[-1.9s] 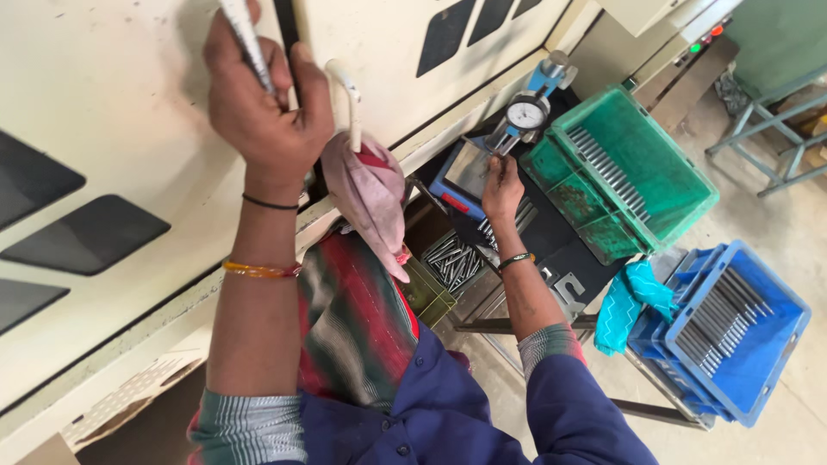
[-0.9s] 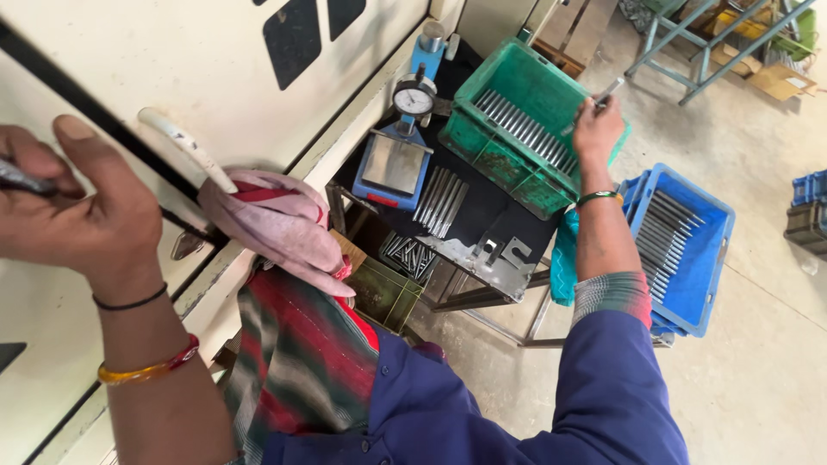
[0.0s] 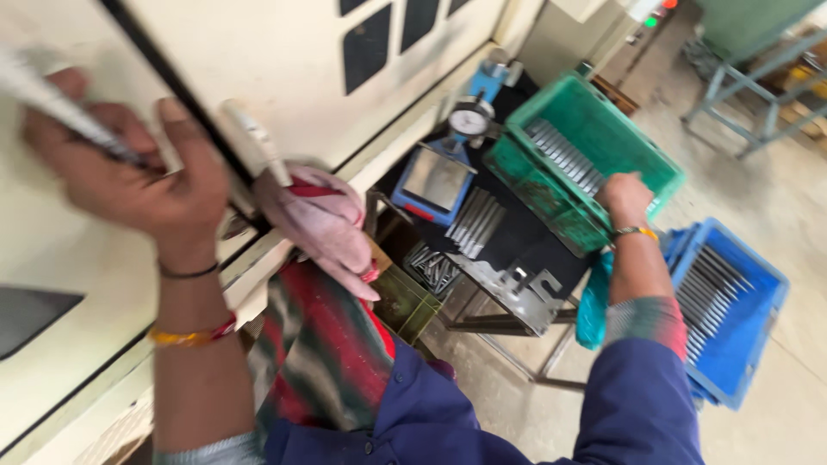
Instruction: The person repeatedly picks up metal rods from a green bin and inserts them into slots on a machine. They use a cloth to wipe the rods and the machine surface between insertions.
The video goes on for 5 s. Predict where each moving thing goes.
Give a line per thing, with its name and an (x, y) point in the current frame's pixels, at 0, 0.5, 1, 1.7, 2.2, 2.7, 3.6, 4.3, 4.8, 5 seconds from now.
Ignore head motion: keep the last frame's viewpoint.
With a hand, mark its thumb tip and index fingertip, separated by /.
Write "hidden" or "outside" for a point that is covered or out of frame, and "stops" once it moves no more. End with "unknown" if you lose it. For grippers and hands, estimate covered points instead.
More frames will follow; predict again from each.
pink cloth: (320, 222) (320, 222) (316, 229) (340, 218) (313, 229) stops
shiny metal rod: hidden hidden hidden (474, 229) (474, 229) (475, 232) (490, 256) (153, 211) (106, 253) (102, 250)
left hand: (157, 105)/(88, 80) (148, 98)/(32, 58) (154, 101)/(50, 66) (160, 86)/(112, 99) (158, 86)/(102, 96) (168, 85)/(90, 78) (172, 106)/(45, 69) (175, 118)/(104, 87) outside outside
right hand: (607, 189)/(619, 184) (335, 249)/(352, 214) (295, 211)/(317, 224) (377, 264)/(394, 273) (477, 224)/(487, 229) (480, 219)/(489, 228) (492, 226)/(491, 233) (187, 170)/(190, 159) (185, 171)/(206, 178) (202, 163)/(220, 175)

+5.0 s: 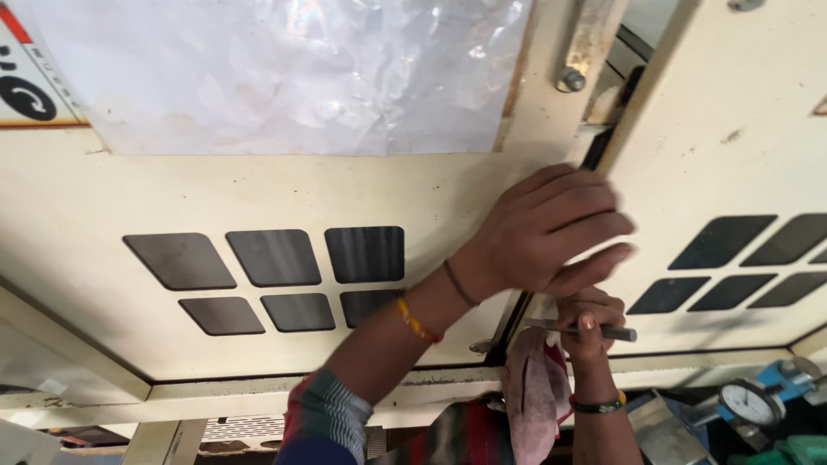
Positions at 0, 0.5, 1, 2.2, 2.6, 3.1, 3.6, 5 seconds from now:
shiny metal rod: (581, 328) (567, 320) (563, 322) (540, 323) (549, 324) stops
left hand: (625, 249)/(621, 229) (645, 246)/(610, 222) (649, 236)/(597, 240) (634, 251)/(602, 243) (633, 247)/(604, 242) (631, 244)/(600, 248) (629, 245)/(605, 247) (637, 232)/(598, 242)

